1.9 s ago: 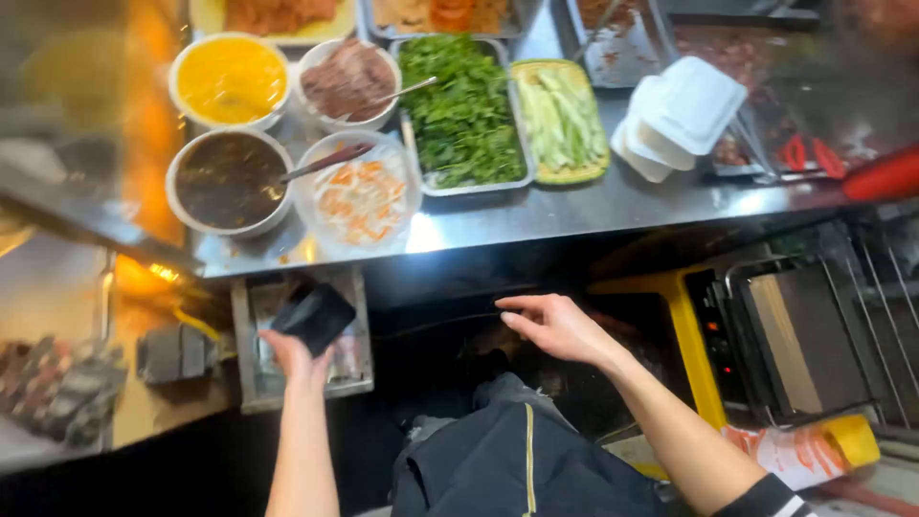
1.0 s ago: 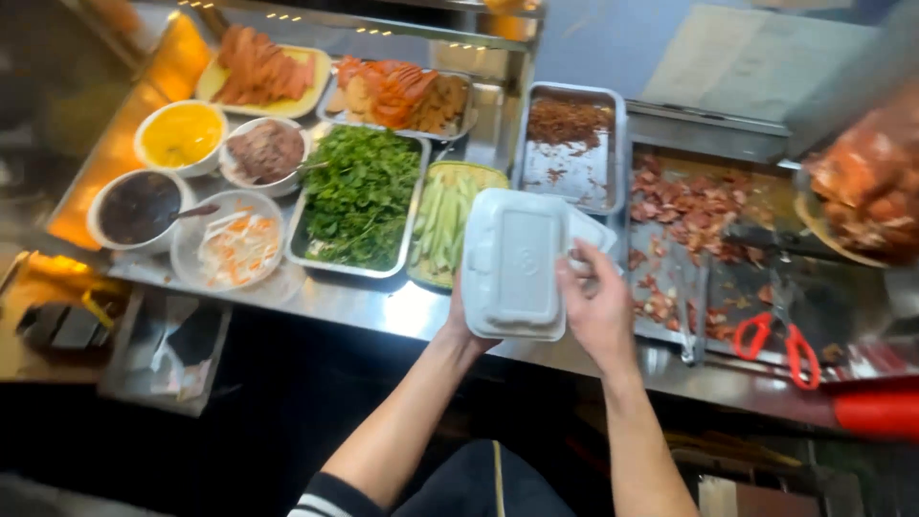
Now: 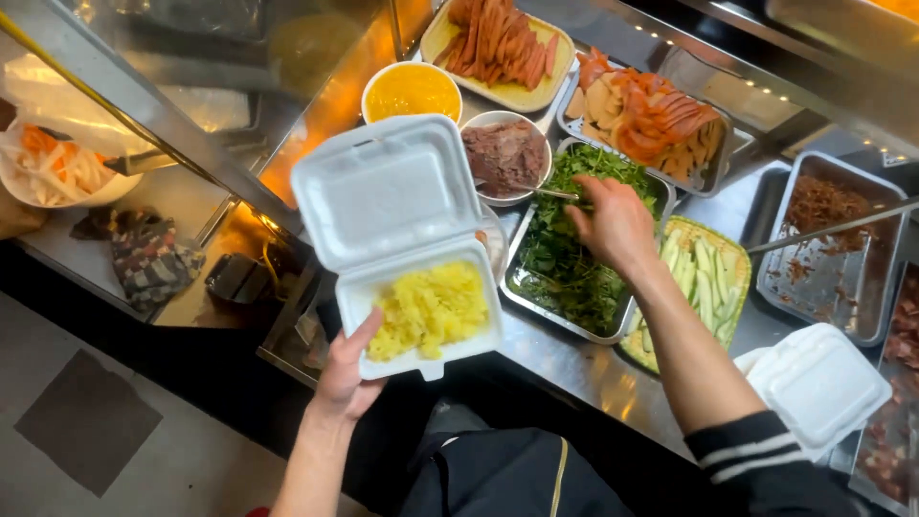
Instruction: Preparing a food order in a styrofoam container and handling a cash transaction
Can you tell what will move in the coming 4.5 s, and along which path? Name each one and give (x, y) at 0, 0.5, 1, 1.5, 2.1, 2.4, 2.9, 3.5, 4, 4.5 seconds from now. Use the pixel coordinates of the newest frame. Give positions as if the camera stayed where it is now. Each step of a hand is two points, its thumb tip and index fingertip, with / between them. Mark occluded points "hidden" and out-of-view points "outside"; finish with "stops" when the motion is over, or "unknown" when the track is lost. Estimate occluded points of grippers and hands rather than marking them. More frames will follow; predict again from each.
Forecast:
white styrofoam box of yellow rice: (408, 251) (380, 198) (384, 190) (382, 154) (437, 101) (421, 100) (417, 109) (411, 118) (398, 132) (417, 169)
long metal spoon: (546, 192) (515, 187) (502, 198) (550, 181) (565, 210) (629, 155) (583, 155) (588, 173) (526, 215) (525, 178)
left hand: (381, 308)/(394, 288) (332, 245)/(378, 234) (332, 237)/(374, 224) (337, 200)/(374, 182) (400, 172)/(447, 142) (382, 181)/(428, 141) (377, 183)/(422, 149) (369, 184)/(413, 152) (370, 207)/(377, 208) (347, 210)/(391, 187)
right hand: (565, 213)/(574, 183) (515, 201)/(507, 193) (505, 206)/(500, 200) (588, 197)/(570, 186) (617, 226)/(595, 217) (689, 162)/(669, 159) (638, 182)/(622, 170) (651, 197)/(637, 186) (573, 225)/(556, 227) (543, 197)/(556, 167)

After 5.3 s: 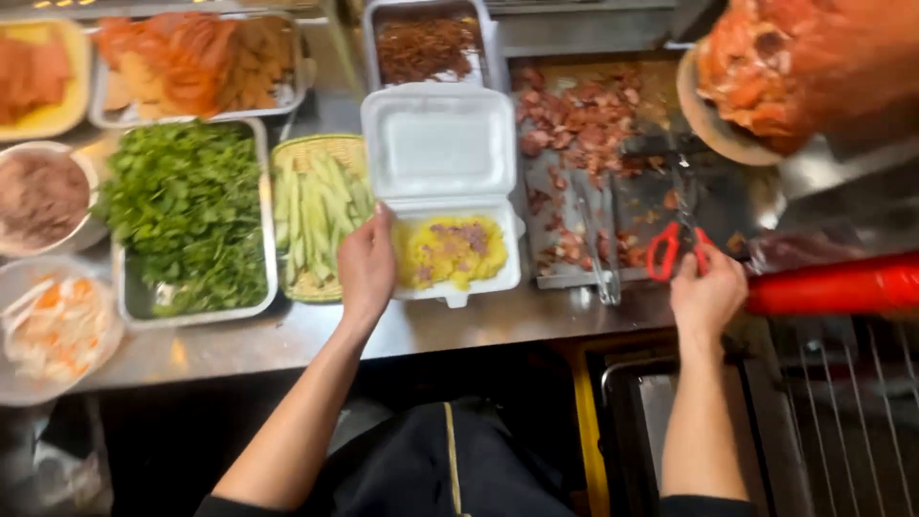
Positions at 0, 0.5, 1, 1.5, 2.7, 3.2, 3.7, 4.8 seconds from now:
white styrofoam box of yellow rice: (444, 198) (444, 202) (444, 202) (444, 202) (431, 198) (451, 197) (452, 223) (510, 226)
red-handled scissors: (682, 230) (715, 229) (587, 336) (484, 340) (655, 260) hidden hidden hidden
cucumber strip: hidden hidden (321, 213) (432, 245) (455, 243) (462, 259) (426, 301) (440, 288)
red squeeze bottle: (833, 289) (833, 289) (833, 289) (833, 289) (833, 289) (747, 271) (639, 331) (820, 334)
left hand: (382, 208)/(399, 238) (335, 230)/(345, 233) (308, 199)/(300, 201) (397, 253)/(394, 245) (374, 221)/(384, 256) (395, 220)/(442, 221) (379, 244)/(436, 239) (436, 234)/(497, 246)
right hand: (691, 257)/(702, 247) (681, 249)/(722, 246) (540, 393)/(552, 341) (454, 358)/(448, 370) (842, 346)/(776, 336) (835, 329)/(844, 237) (526, 337)/(595, 306) (839, 349)/(819, 306)

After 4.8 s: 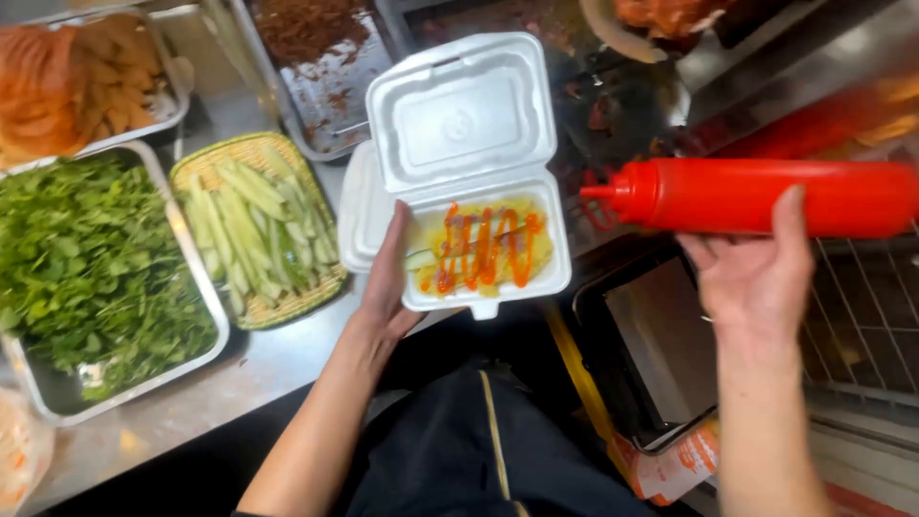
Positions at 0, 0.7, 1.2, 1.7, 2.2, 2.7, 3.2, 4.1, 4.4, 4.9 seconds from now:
white styrofoam box of yellow rice: (472, 178) (351, 191) (194, 348) outside outside outside outside outside outside outside
red-handled scissors: hidden (601, 169) (601, 188) stops
cucumber strip: (422, 260) (360, 286) (213, 448) outside outside outside outside outside outside outside
red squeeze bottle: (761, 197) (716, 174) stops
metal tongs: (545, 178) (545, 178) (543, 168) (217, 163) (132, 112) outside outside outside outside outside
beige pork roll slice: hidden hidden hidden hidden (35, 112) outside outside outside outside outside
left hand: (405, 206)/(464, 202) (307, 221)/(352, 198) (141, 427)/(198, 352) outside outside outside outside outside outside outside
right hand: (794, 198)/(758, 172) (604, 183)/(604, 178) (523, 195)/(561, 180) (247, 185)/(260, 143) (167, 142)/(185, 104) outside outside outside outside outside

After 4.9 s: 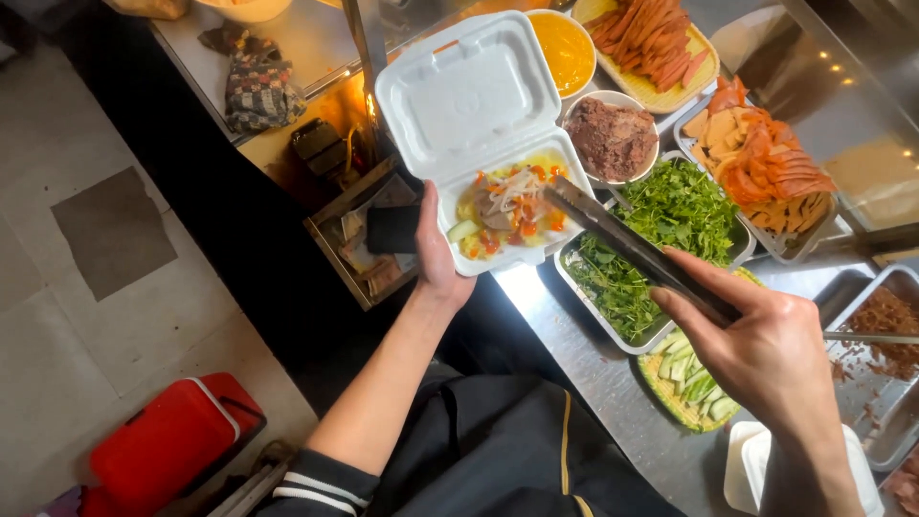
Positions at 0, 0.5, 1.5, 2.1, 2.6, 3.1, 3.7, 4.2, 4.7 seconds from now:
white styrofoam box of yellow rice: (488, 148) (483, 120) (745, 254) (893, 465) (897, 460) (883, 452) (895, 433) (877, 456) (896, 473)
cucumber strip: (462, 230) (452, 201) hidden hidden hidden hidden hidden hidden hidden
metal tongs: (639, 251) (732, 119) outside outside stops
beige pork roll slice: (491, 211) (481, 182) (677, 298) hidden hidden hidden hidden hidden (816, 484)
pinch of pickled radish and carrot: (513, 195) (510, 170) (702, 325) outside outside (840, 514) (852, 496) (826, 513) outside
pink sausage strip: hidden hidden (717, 309) outside outside (864, 506) (868, 476) (876, 505) outside
left hand: (429, 182)/(473, 156) (420, 136)/(461, 123) (705, 270)/(710, 271) (855, 504)/(835, 464) (873, 504)/(849, 469) (850, 485)/(833, 459) (879, 476)/(867, 475) (848, 489)/(832, 466) (847, 453)/(805, 463)
right hand: (659, 305)/(671, 255) (717, 148)/(742, 139) outside outside outside outside outside outside outside

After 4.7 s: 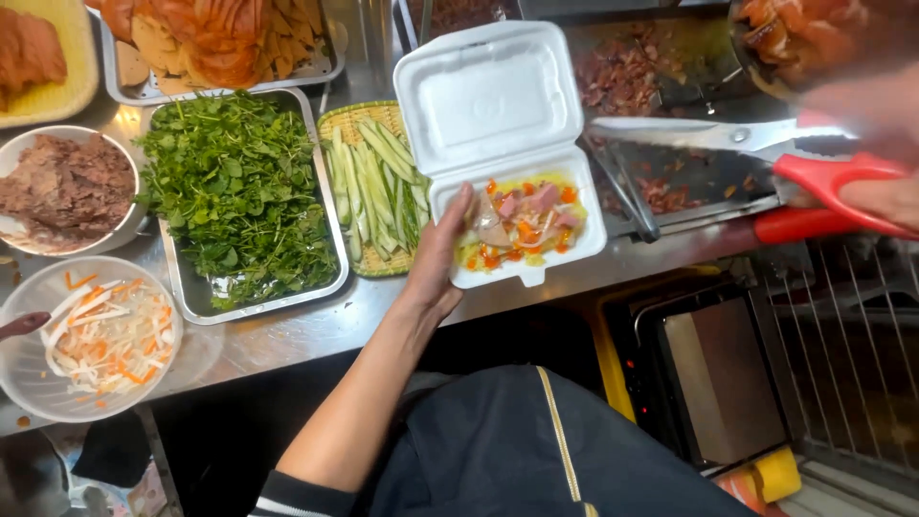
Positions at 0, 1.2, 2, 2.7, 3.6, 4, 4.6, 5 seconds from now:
white styrofoam box of yellow rice: (501, 158) outside outside outside outside outside outside outside
metal tongs: (622, 187) outside outside outside (304, 224) (314, 233) stops
beige pork roll slice: (488, 227) outside outside hidden hidden hidden hidden hidden
pinch of pickled radish and carrot: (526, 223) outside outside hidden hidden hidden hidden hidden
pink sausage strip: (541, 201) outside outside hidden hidden hidden hidden hidden
ladle with brown handle: (22, 325) (22, 325) (22, 325) (22, 325) (22, 325) (22, 325) outside outside
left hand: (467, 191)/(475, 218) outside outside outside outside outside outside outside
right hand: (776, 137)/(776, 142) outside outside (60, 256)/(27, 168) (331, 254)/(340, 221) (147, 287)/(160, 232) outside outside

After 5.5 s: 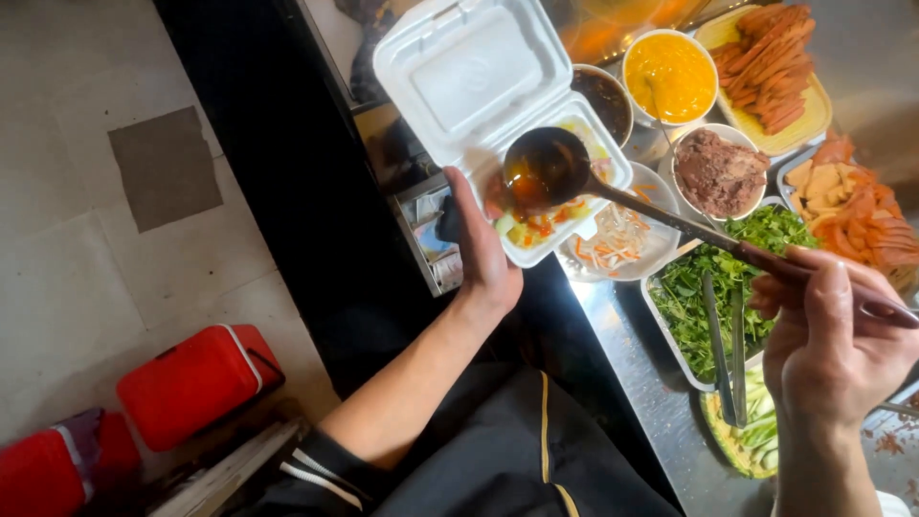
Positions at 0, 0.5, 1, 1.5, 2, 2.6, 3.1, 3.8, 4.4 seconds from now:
white styrofoam box of yellow rice: (503, 129) (447, 120) (474, 127) (556, 191) outside outside (695, 278) (700, 231) (773, 262)
cucumber strip: (504, 224) (453, 223) (468, 223) (472, 237) (564, 363) outside (610, 331) (629, 279) (690, 313)
metal tongs: (725, 349) (725, 349) (725, 349) (725, 349) (725, 349) (741, 348) (756, 347) (863, 409) (907, 435)
clump of shredded chicken: (508, 177) (502, 164) (522, 169) (537, 259) (703, 511) outside (668, 339) (684, 290) (759, 327)
ladle with brown handle: (689, 230) (730, 191) (755, 162) (675, 161) (623, 161) stops
pinch of green herbs: hidden hidden hidden hidden hidden hidden hidden (802, 327) (759, 313)
left hand: (448, 174)/(490, 146) (386, 182)/(449, 139) (404, 180)/(475, 146) (466, 157)/(543, 206) (763, 396)/(747, 473) (750, 447)/outside (624, 233)/(641, 296) (641, 215)/(681, 219) (693, 244)/(737, 244)
right hand: (832, 266)/(807, 254) (917, 327)/(853, 307) (887, 246)/(858, 225) (616, 226)/(634, 204) (822, 503)/(762, 453) outside (741, 378)/(758, 372) (867, 450)/(871, 432) (890, 492)/outside

